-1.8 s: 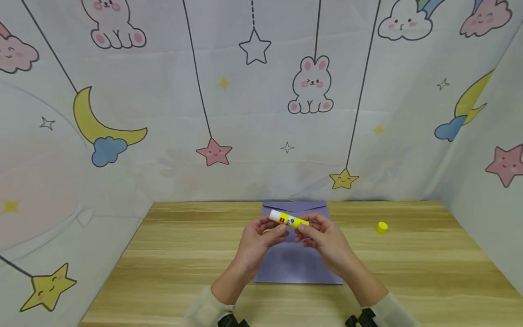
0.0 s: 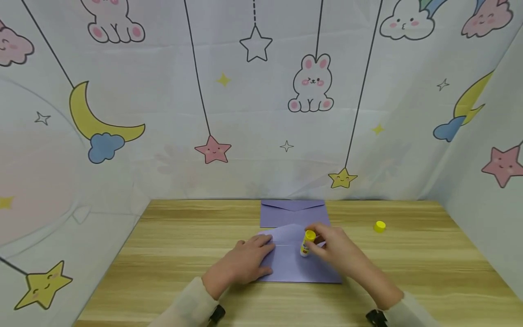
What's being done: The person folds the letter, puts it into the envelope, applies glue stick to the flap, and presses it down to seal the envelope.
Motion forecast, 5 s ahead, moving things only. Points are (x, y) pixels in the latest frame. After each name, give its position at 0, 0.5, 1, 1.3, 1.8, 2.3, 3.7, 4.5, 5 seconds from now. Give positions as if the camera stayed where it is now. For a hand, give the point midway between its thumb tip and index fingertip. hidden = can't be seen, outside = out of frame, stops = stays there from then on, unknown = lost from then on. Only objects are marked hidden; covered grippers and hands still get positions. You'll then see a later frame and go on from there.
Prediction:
yellow glue stick: (307, 243) (298, 244) (281, 244) (284, 245) (300, 248) (314, 244) (290, 245) (311, 241) (311, 224)
right hand: (300, 237) (290, 240) (274, 241) (276, 243) (292, 246) (305, 242) (282, 243) (302, 238) (307, 222)

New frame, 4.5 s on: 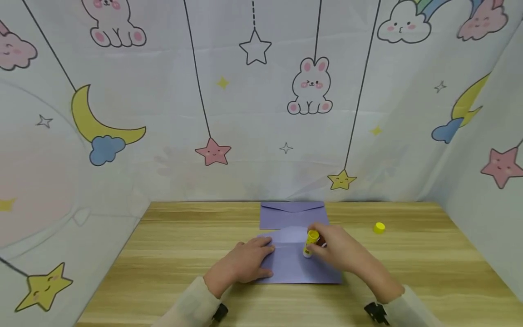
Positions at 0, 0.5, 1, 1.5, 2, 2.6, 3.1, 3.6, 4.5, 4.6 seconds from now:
yellow glue stick: (311, 243) (311, 226) (303, 216) (293, 212) (288, 210) stops
left hand: (268, 259) (269, 256) (278, 227) (285, 212) stops
right hand: (302, 240) (307, 223) (304, 217) (294, 217) (290, 219) (290, 223) stops

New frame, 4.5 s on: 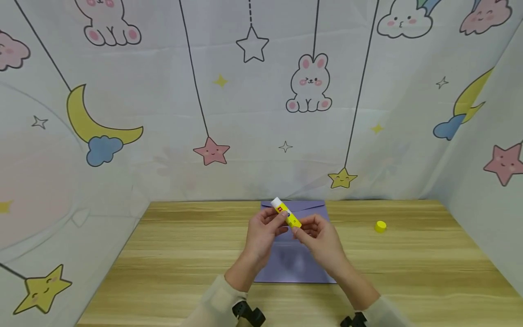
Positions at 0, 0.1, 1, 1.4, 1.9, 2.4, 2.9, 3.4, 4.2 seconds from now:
yellow glue stick: (287, 213) (287, 214) (287, 214) (286, 214) (286, 214) (287, 214) (284, 214) (274, 213) (269, 218)
left hand: (281, 210) (282, 210) (281, 211) (281, 210) (280, 210) (281, 211) (280, 210) (272, 209) (269, 217)
right hand: (289, 225) (289, 226) (290, 225) (291, 223) (290, 222) (291, 226) (292, 225) (328, 210) (372, 222)

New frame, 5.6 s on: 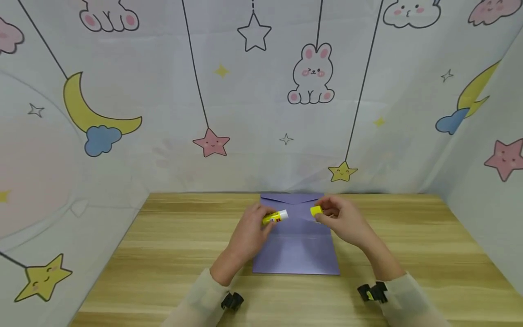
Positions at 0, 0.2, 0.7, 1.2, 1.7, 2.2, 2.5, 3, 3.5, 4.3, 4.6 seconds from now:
yellow glue stick: (275, 217) (276, 218) (280, 222) (282, 222) stops
yellow glue stick cap: (316, 211) (306, 213) (300, 218) (297, 219) (296, 221) stops
left hand: (271, 218) (273, 219) (276, 223) (277, 224) stops
right hand: (310, 212) (300, 214) (294, 219) (291, 220) (290, 220) (291, 222) stops

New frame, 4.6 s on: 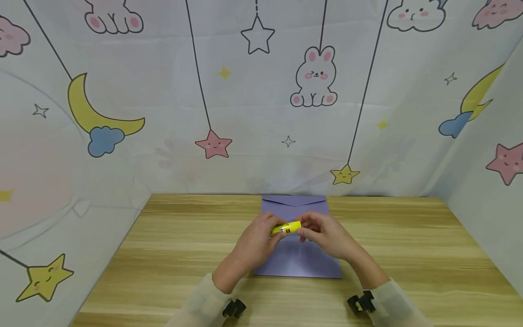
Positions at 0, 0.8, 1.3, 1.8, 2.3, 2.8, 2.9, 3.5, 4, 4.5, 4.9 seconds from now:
yellow glue stick: (285, 228) (283, 228) (279, 223) (285, 227) (288, 224) (314, 215) (322, 214) (358, 212) (373, 215) stops
yellow glue stick cap: (296, 226) (287, 215) (269, 213) (271, 219) (275, 217) (301, 208) (309, 206) (347, 205) (362, 209) (364, 212) (364, 214)
left hand: (282, 229) (279, 226) (275, 219) (279, 223) (277, 217) (271, 214) (269, 214) (255, 220) (255, 223) (254, 225) unknown
right hand: (290, 226) (290, 216) (286, 221) (281, 230) (284, 228) (308, 219) (316, 218) (351, 216) (368, 218) (371, 222) (371, 222)

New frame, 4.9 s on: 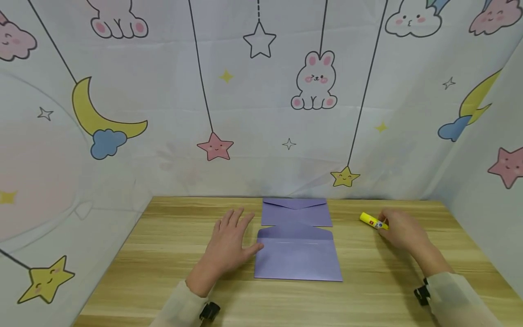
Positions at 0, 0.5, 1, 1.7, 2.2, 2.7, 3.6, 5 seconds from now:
right hand: (372, 225) (372, 226) (372, 225) (360, 218) (329, 221) (319, 227) (320, 231) (321, 243)

